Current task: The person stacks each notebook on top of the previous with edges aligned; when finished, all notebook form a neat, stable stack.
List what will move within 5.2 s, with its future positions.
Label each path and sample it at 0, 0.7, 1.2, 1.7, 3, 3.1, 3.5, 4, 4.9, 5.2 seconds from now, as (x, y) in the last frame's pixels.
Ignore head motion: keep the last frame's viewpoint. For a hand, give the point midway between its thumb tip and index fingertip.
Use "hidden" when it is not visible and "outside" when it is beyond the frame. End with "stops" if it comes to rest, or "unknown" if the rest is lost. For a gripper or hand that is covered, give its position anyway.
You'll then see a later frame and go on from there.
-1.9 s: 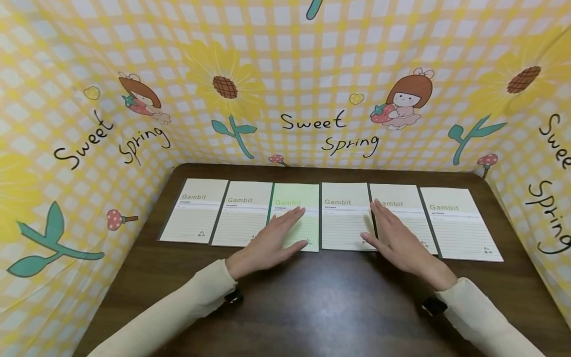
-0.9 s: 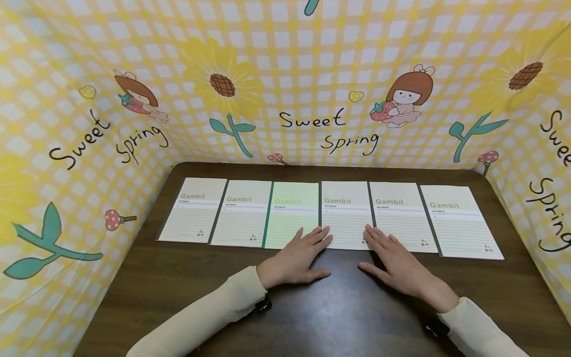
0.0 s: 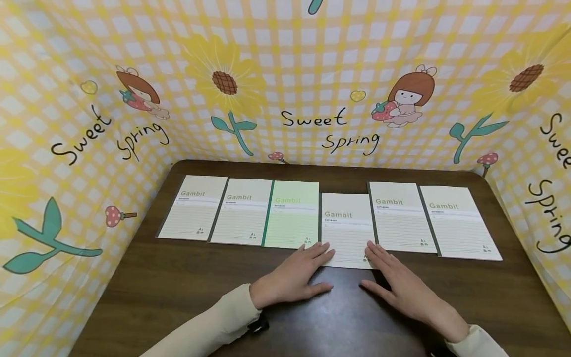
cream Gambit notebook with gray spine: (348, 229) (348, 230) (348, 229) (347, 227) (293, 213) stops
left hand: (323, 265) (308, 244) (308, 245) (308, 244) (260, 230) (260, 230) (261, 228) (260, 228) (251, 226) (234, 227)
right hand: (353, 262) (369, 252) (368, 252) (366, 249) (308, 237) (308, 237) (306, 237) (306, 237) (306, 229) (282, 231)

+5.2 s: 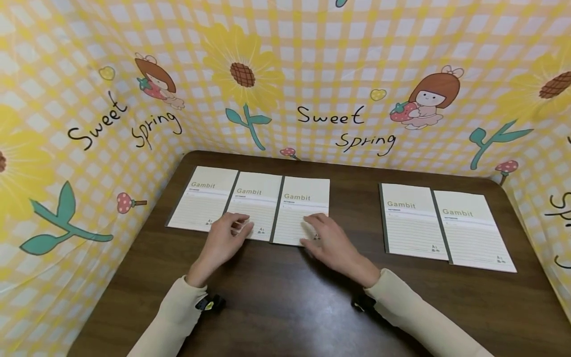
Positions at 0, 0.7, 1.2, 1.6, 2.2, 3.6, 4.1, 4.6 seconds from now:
cream Gambit notebook with gray spine: (252, 204) (253, 204) (249, 213) (245, 229) (245, 229) (242, 228) (236, 230) (235, 228)
left hand: (244, 222) (242, 230) (239, 240) (236, 256) (234, 255) (203, 237) (196, 239) (195, 241)
right hand: (292, 228) (245, 245) (242, 256) (239, 275) (237, 273) (263, 251) (256, 250) (254, 245)

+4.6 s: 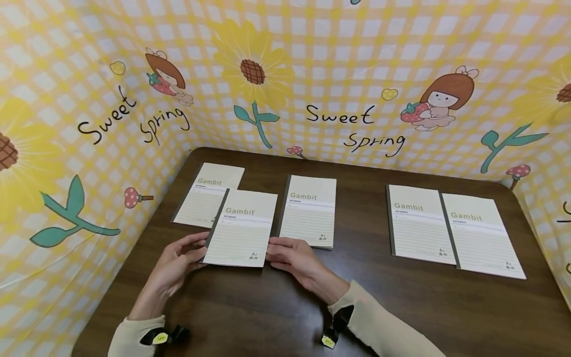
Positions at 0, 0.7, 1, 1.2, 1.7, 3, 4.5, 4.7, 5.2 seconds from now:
cream Gambit notebook with gray spine: (241, 226) (266, 215) (285, 210) (295, 208) (310, 206) (308, 209) stops
left hand: (201, 238) (227, 232) (245, 226) (255, 224) (272, 220) (270, 223) (225, 225) (204, 223) (179, 226)
right hand: (259, 243) (283, 234) (300, 230) (310, 227) (324, 225) (322, 228) (288, 221) (267, 230) (229, 242)

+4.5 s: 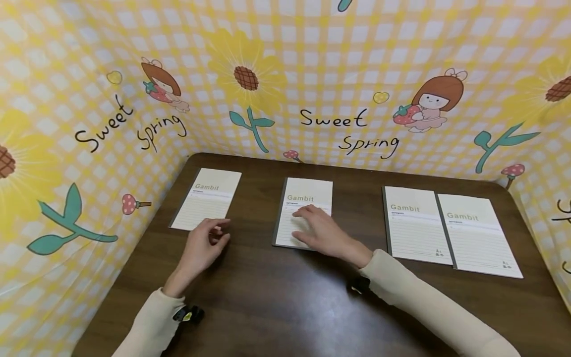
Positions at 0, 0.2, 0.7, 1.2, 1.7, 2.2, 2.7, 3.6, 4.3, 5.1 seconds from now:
cream Gambit notebook with gray spine: (206, 199) (206, 199) (206, 199) (208, 200) (207, 202) (211, 213) (219, 228) (222, 230) (222, 237) (224, 240)
left hand: (222, 229) (201, 228) (176, 231) (183, 232) (186, 234) (199, 251) (217, 275) (193, 251) (181, 255) (186, 258)
right hand: (284, 224) (263, 233) (226, 246) (202, 249) (205, 246) unknown

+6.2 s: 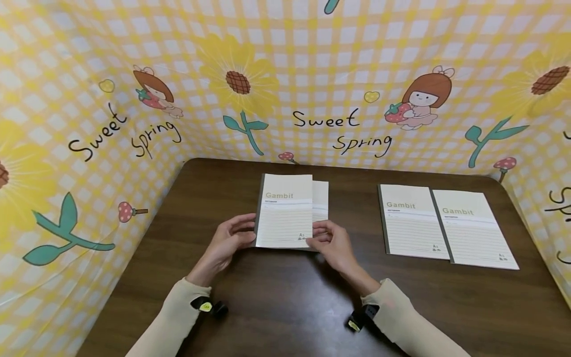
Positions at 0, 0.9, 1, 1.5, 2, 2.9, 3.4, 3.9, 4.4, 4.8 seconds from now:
cream Gambit notebook with gray spine: (285, 210) (301, 211) stops
cream Gambit notebook with gray spine: (411, 220) (411, 220) (411, 220) (411, 220) (411, 220) (411, 220) (411, 220) (411, 218) (408, 226) (399, 237)
left hand: (246, 223) (265, 223) (265, 224) (265, 226) (268, 221) (339, 236) (377, 256) (383, 259) (376, 269) (367, 282)
right hand: (299, 233) (316, 235) (315, 235) (315, 237) (319, 235) (381, 247) (419, 255) (420, 259) (411, 270) (405, 284)

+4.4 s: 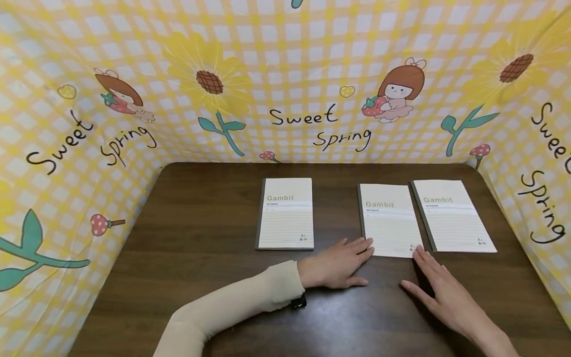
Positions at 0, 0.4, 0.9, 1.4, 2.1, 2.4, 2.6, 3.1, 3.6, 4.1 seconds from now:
cream Gambit notebook with gray spine: (390, 219) (382, 231) (382, 232) (382, 231) (384, 235) (377, 234) (369, 229) (336, 219) (306, 212) (286, 209)
left hand: (361, 264) (353, 278) (350, 248) (345, 244) (344, 251) (337, 250) (329, 248) (298, 240) (270, 234) (250, 228)
right hand: (396, 263) (390, 277) (404, 261) (410, 261) (400, 265) (394, 263) (388, 259) (355, 246) (325, 238) (302, 233)

